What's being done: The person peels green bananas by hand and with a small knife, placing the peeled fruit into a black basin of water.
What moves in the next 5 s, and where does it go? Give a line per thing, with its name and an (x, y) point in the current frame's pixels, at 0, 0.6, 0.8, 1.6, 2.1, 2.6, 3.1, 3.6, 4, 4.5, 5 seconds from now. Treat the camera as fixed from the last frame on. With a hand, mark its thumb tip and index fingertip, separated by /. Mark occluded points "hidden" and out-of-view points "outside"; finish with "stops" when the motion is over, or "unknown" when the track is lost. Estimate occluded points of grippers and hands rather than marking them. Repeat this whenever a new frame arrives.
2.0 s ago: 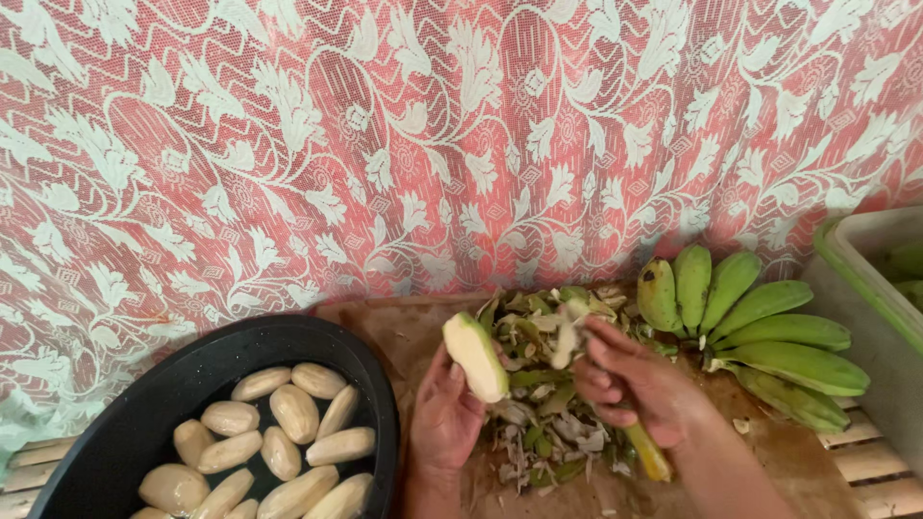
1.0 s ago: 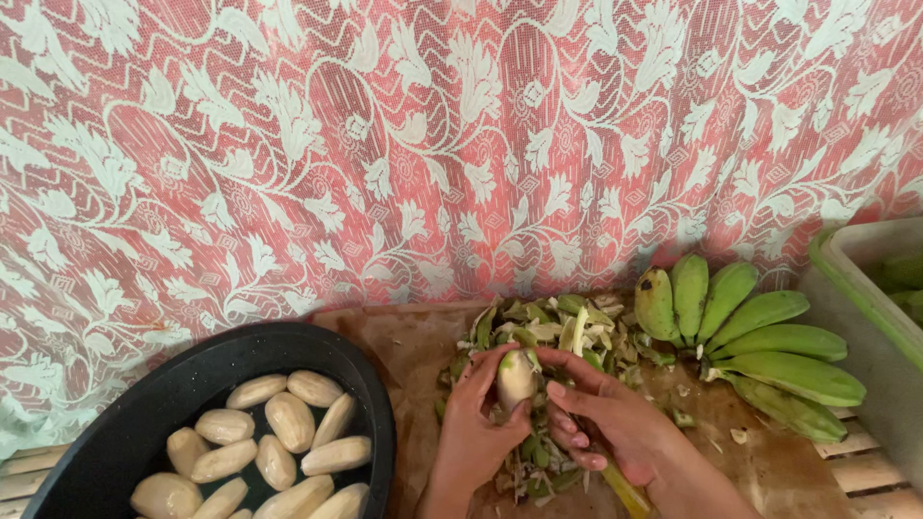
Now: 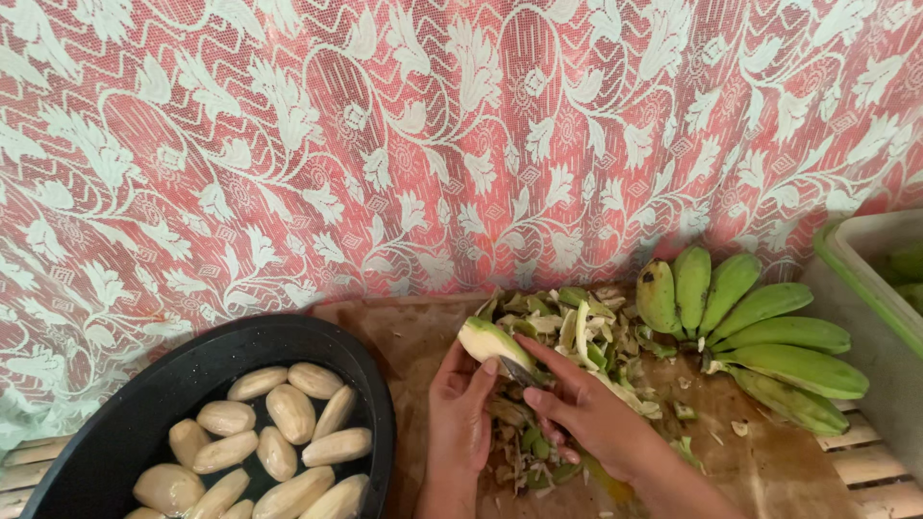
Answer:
small banana: (493, 349) (499, 354) (501, 356) (502, 368) (487, 350) (483, 351) (484, 350) (496, 355) (496, 360) (507, 364) (473, 345)
small yellow-handled knife: (562, 421) (571, 424) (582, 427) (590, 430) (577, 421) (567, 424) (577, 426) (575, 436) (584, 436) (590, 437) (617, 399)
left hand: (492, 362)/(482, 330) (510, 369)/(492, 336) (507, 372)/(489, 329) (512, 392)/(494, 331) (484, 353)/(475, 330) (485, 356)/(468, 333) (476, 358)/(462, 321) (507, 365)/(485, 327) (498, 369)/(486, 326) (514, 379)/(497, 335) (456, 352)/(457, 320)
right hand: (526, 395)/(520, 344) (538, 382)/(525, 356) (547, 383)/(524, 360) (553, 388)/(527, 364) (544, 389)/(532, 351) (533, 391)/(524, 357) (546, 382)/(529, 358) (539, 380)/(533, 365) (544, 386)/(531, 371) (552, 377)/(543, 370) (578, 363)/(603, 296)

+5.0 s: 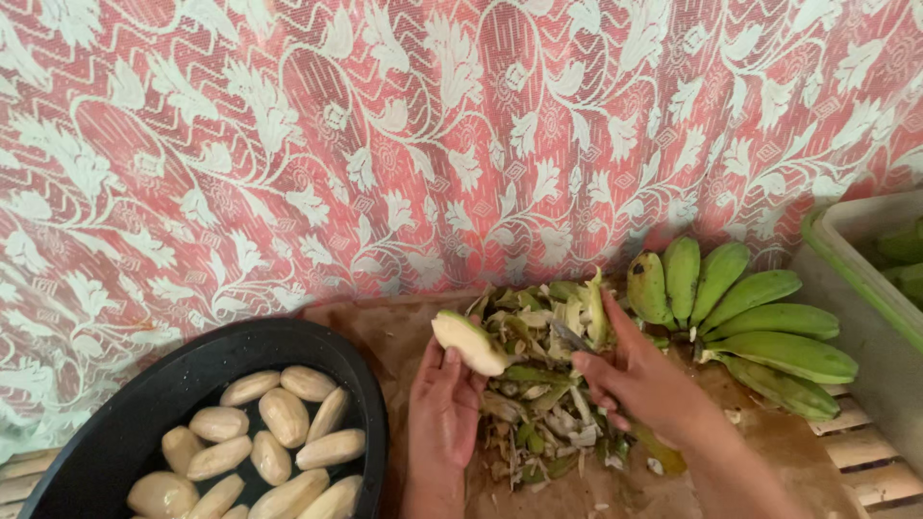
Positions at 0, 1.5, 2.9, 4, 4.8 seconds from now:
small banana: (469, 343) (504, 358) (520, 360) (499, 352) (534, 376)
small yellow-handled knife: (613, 395) (576, 428) (590, 419) (576, 426) (594, 405)
left hand: (451, 350)/(452, 318) (509, 370)/(488, 333) (527, 386)/(513, 341) (492, 369)/(481, 329) (527, 403)/(530, 332)
right hand: (574, 359)/(598, 293) (541, 382)/(524, 353) (556, 366)/(540, 346) (541, 389)/(522, 346) (590, 338)/(562, 309)

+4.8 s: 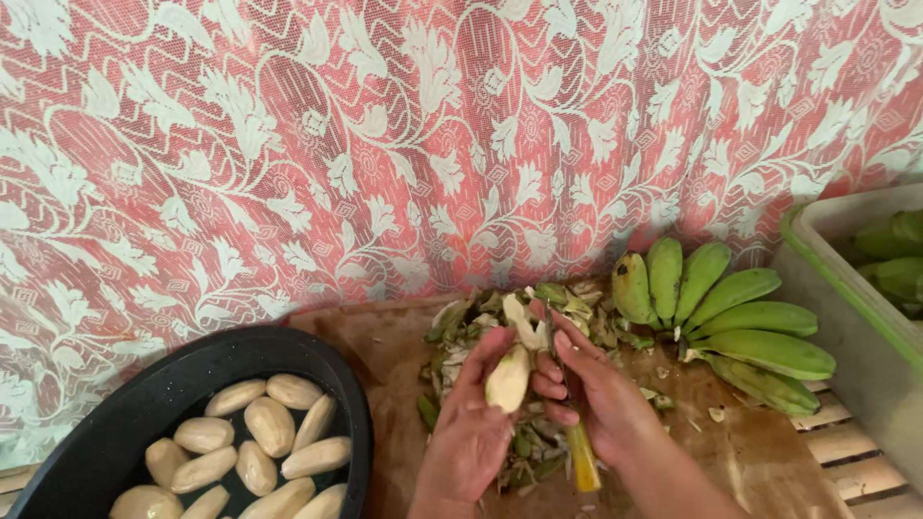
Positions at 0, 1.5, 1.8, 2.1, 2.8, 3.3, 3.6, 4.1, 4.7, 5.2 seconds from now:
small banana: (508, 378) (482, 388) (489, 391) (486, 396) (478, 403) (446, 353) (461, 359) (459, 359) (455, 361) (475, 363)
small yellow-handled knife: (570, 404) (546, 405) (551, 402) (559, 409) (564, 425) (529, 411) (522, 412) (539, 418) stops
left hand: (501, 406)/(503, 334) (447, 362)/(482, 355) (459, 361)/(493, 361) (459, 364)/(496, 360) (462, 382)/(486, 379) (424, 353)/(439, 337) (437, 360)/(451, 353) (435, 363)/(450, 344) (433, 357)/(444, 333) (450, 361)/(463, 335)
right hand: (563, 337)/(536, 310) (504, 412)/(498, 334) (512, 406)/(498, 339) (524, 400)/(501, 353) (523, 396)/(498, 367) (499, 414)/(509, 346) (485, 401)/(486, 338) (514, 378)/(498, 346) (499, 421)/(481, 367) (505, 426)/(490, 339)

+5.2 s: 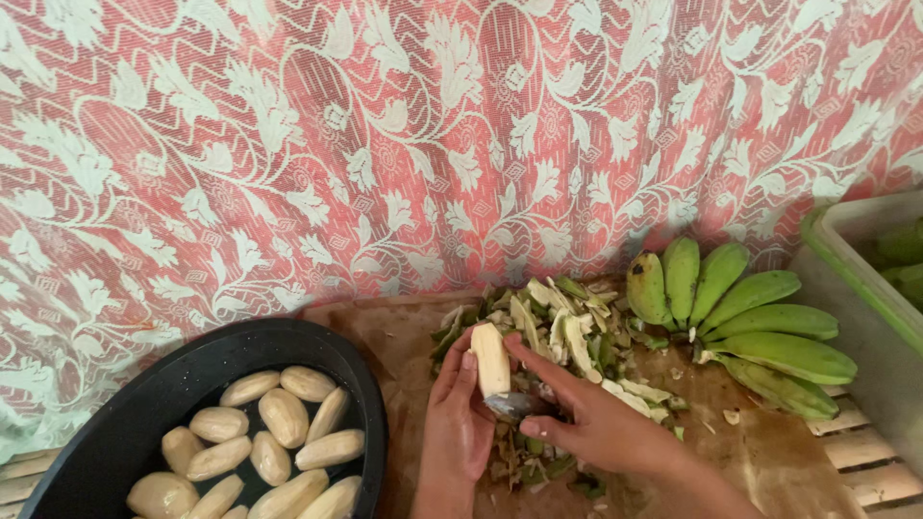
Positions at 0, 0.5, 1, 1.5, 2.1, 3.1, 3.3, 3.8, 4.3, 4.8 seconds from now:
small banana: (490, 362) (511, 385) (506, 384) (509, 392) (510, 392) (505, 384) (500, 380) (504, 384) (502, 384) (495, 372)
small yellow-handled knife: (557, 420) (582, 395) (573, 406) (586, 395) (580, 395) (577, 397) (562, 410) (583, 389) (570, 405) (557, 424)
left hand: (466, 359)/(478, 334) (484, 366)/(512, 345) (478, 364)/(504, 346) (484, 369)/(514, 351) (491, 369)/(509, 347) (482, 365)/(501, 344) (479, 363)/(495, 342) (490, 367)/(501, 342) (485, 376)/(501, 337) (477, 378)/(488, 329)
right hand: (521, 426)/(507, 339) (542, 398)/(537, 321) (538, 411)/(523, 344) (553, 396)/(532, 354) (539, 394)/(523, 350) (536, 398)/(521, 337) (530, 422)/(519, 343) (544, 389)/(531, 337) (535, 415)/(523, 343) (521, 436)/(514, 344)

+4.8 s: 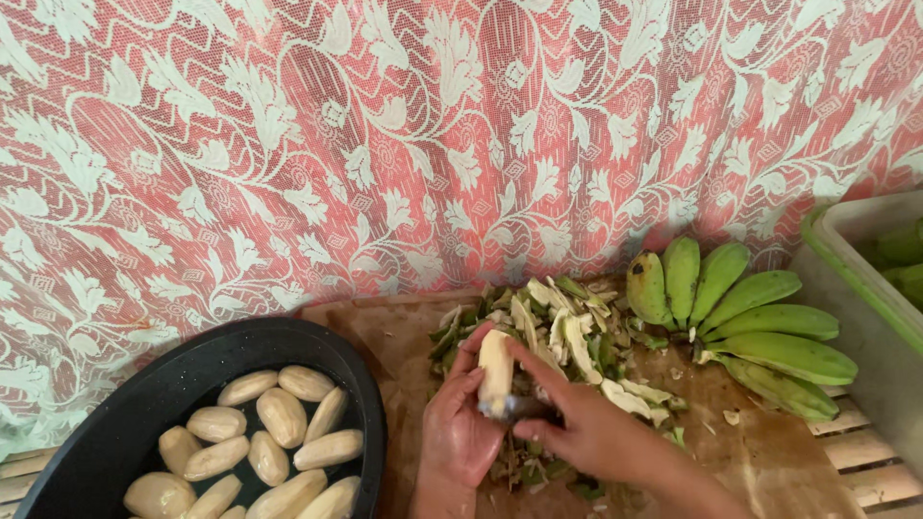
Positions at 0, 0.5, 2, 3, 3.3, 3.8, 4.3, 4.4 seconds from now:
small banana: (495, 371) (506, 381) (504, 370) (512, 377) (516, 382) (513, 372) stops
small yellow-handled knife: (557, 422) (577, 391) (558, 421) (580, 404) (591, 378) (569, 412) (591, 377) (583, 387)
left hand: (477, 376)/(488, 327) (484, 384)/(499, 333) (484, 372)/(497, 330) (496, 387)/(503, 341) (497, 393)/(509, 343) (495, 399)/(502, 337) (497, 392)/(502, 337) (491, 390)/(495, 335)
right hand: (521, 434)/(514, 342) (538, 392)/(537, 318) (526, 430)/(521, 332) (539, 407)/(527, 338) (554, 382)/(548, 339) (535, 417)/(533, 333) (548, 372)/(547, 315) (545, 394)/(541, 320)

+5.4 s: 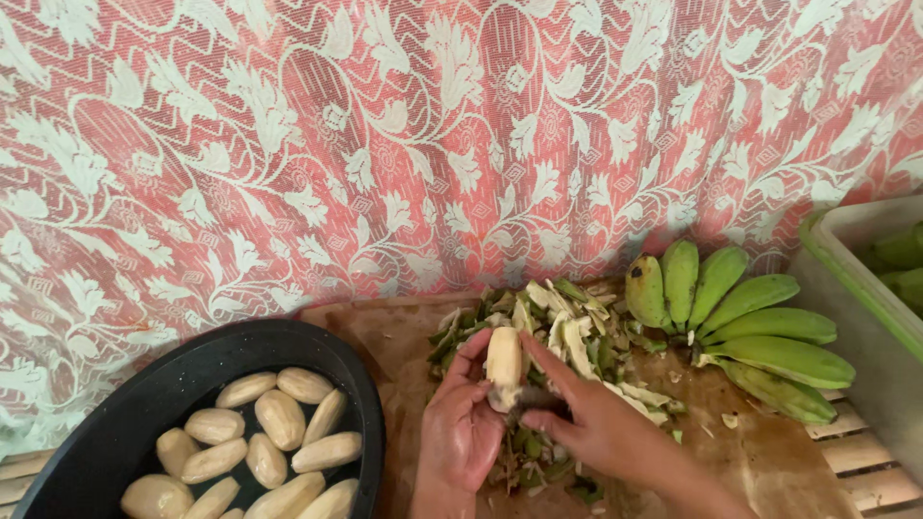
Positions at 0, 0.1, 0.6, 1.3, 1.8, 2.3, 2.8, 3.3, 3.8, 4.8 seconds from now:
small banana: (503, 368) (506, 372) (511, 370) (515, 374) (517, 376) (529, 386) (521, 382) (441, 361) hidden hidden
small yellow-handled knife: (561, 412) (575, 387) (570, 410) (571, 413) (572, 421) (595, 389) (585, 398) (599, 399) (662, 367) (863, 355)
left hand: (485, 385)/(489, 333) (486, 388)/(490, 337) (503, 394)/(500, 330) (500, 406)/(508, 336) (500, 405)/(511, 340) (516, 407)/(524, 343) (511, 401)/(513, 343) (431, 392)/(413, 329) (370, 380)/(322, 335) (763, 370)/(811, 333)
right hand: (531, 424)/(530, 340) (538, 385)/(549, 307) (542, 415)/(531, 338) (540, 423)/(527, 339) (551, 428)/(534, 342) (561, 389)/(541, 338) (555, 399)/(534, 338) (562, 371)/(548, 332) (642, 319)/(635, 293) (871, 290)/(853, 281)

